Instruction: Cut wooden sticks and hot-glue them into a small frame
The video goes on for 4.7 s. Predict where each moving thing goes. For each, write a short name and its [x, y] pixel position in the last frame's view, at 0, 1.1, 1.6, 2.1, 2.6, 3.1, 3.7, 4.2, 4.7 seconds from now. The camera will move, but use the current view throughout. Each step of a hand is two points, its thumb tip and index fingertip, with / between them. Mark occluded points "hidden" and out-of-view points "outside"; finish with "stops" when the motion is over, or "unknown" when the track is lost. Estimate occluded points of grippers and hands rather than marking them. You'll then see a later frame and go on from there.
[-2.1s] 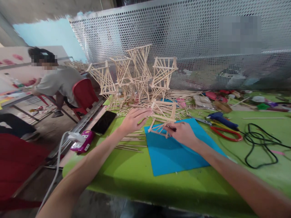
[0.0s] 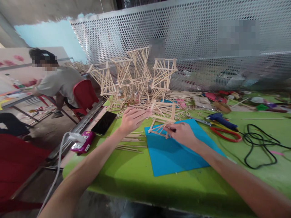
left hand: [145, 118]/[152, 113] [144, 118]/[151, 113] [146, 118]/[152, 114] [146, 118]/[152, 114] [147, 118]/[152, 114] [147, 118]/[153, 114] [147, 119]/[153, 114] [151, 126]/[147, 122] [152, 128]/[152, 127]
right hand: [165, 128]/[165, 130] [165, 128]/[164, 130] [165, 128]/[166, 131] [165, 127]/[170, 131] [174, 119]/[171, 123] [173, 114]/[170, 115] [175, 115]/[172, 112] [177, 115]/[174, 112] [177, 115]/[174, 112]

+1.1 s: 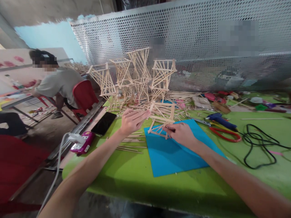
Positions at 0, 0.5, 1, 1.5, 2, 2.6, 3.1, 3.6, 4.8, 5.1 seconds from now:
small wooden stick frame: [161, 119] [161, 120] [161, 120] [162, 119] [162, 119] [162, 119] [162, 118] [162, 118] [153, 115] [149, 115]
left hand: [144, 118]/[151, 114] [145, 119]/[152, 114] [146, 119]/[152, 115] [146, 119]/[152, 114] [146, 119]/[152, 114] [147, 119]/[153, 114] [150, 126]/[147, 123] [151, 128]/[152, 128] [139, 106]/[140, 101] [142, 99]/[146, 93]
right hand: [164, 128]/[164, 130] [164, 128]/[165, 131] [165, 128]/[170, 132] [173, 119]/[170, 124] [173, 115]/[170, 116] [174, 115]/[171, 112] [177, 115]/[174, 112] [177, 115]/[174, 112] [168, 121]/[168, 120] [161, 129]/[158, 129]

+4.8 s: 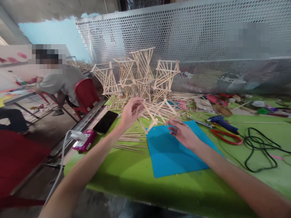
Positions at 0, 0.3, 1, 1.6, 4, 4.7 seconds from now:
small wooden stick frame: [156, 115] [152, 115] [157, 118] [159, 118] [164, 113] [164, 113]
blue hot glue gun: [220, 121] [220, 121] [220, 121] [220, 121] [220, 119] [181, 125]
left hand: [142, 106]/[143, 100] [145, 98]/[149, 93] [167, 100]/[171, 101] [139, 122]/[140, 125] [162, 126]/[160, 128] [161, 126]/[160, 127]
right hand: [170, 121]/[170, 121] [163, 130]/[160, 129] [163, 135]/[168, 137] [162, 131]/[163, 134] [221, 121]/[226, 122] [178, 131]/[188, 137]

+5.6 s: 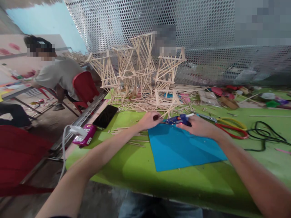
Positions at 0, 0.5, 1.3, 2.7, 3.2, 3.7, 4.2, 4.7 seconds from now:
blue hot glue gun: [179, 120] [188, 118] [186, 121] [186, 116] [189, 114] [183, 116] [186, 116] [184, 118]
left hand: [163, 119]/[162, 120] [163, 120]/[162, 120] [163, 119]/[162, 120] [163, 120]/[162, 120] [158, 118]/[156, 116] [173, 125]/[170, 121] [169, 124]/[168, 119] [173, 127]/[172, 124]
right hand: [177, 126]/[182, 126] [187, 131]/[181, 129] [184, 132]/[188, 133] [181, 124]/[182, 125] [183, 121]/[183, 126] [176, 123]/[175, 128] [177, 122]/[178, 128] [175, 123]/[177, 130]

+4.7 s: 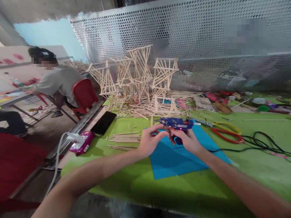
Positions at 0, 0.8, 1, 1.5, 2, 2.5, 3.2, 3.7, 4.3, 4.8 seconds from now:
blue hot glue gun: [178, 124] [175, 124] [172, 123] [165, 122] [166, 122] [173, 119] [171, 123] stops
left hand: [169, 132]/[168, 129] [168, 132]/[169, 126] [168, 140]/[162, 127] [166, 137]/[159, 126] [170, 142]/[161, 125] [167, 136]/[164, 126] [162, 127]/[160, 131] stops
right hand: [170, 129]/[173, 136] [168, 128]/[168, 133] [166, 127]/[167, 133] [161, 126]/[162, 133] [163, 126]/[165, 134] [169, 123]/[166, 130] [167, 126]/[169, 138] [167, 126]/[169, 137] stops

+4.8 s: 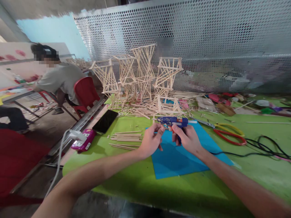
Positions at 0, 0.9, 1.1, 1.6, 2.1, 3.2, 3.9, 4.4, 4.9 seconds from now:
blue hot glue gun: [174, 122] [176, 122] [176, 122] [175, 122] [177, 121] [180, 124] [181, 143] [175, 153] [175, 156]
left hand: [167, 127]/[164, 131] [163, 125]/[162, 127] [163, 126]/[162, 127] [163, 125]/[161, 127] [164, 126]/[163, 128] [163, 123]/[161, 124] [162, 132]/[163, 131] [163, 142]/[170, 141] [160, 143]/[162, 146]
right hand: [172, 125]/[173, 137] [171, 126]/[172, 135] [170, 127]/[173, 138] [169, 127]/[174, 140] [173, 125]/[172, 135] [183, 127]/[177, 136] [177, 149]/[174, 143] [177, 156]/[170, 147] [181, 156]/[169, 148]

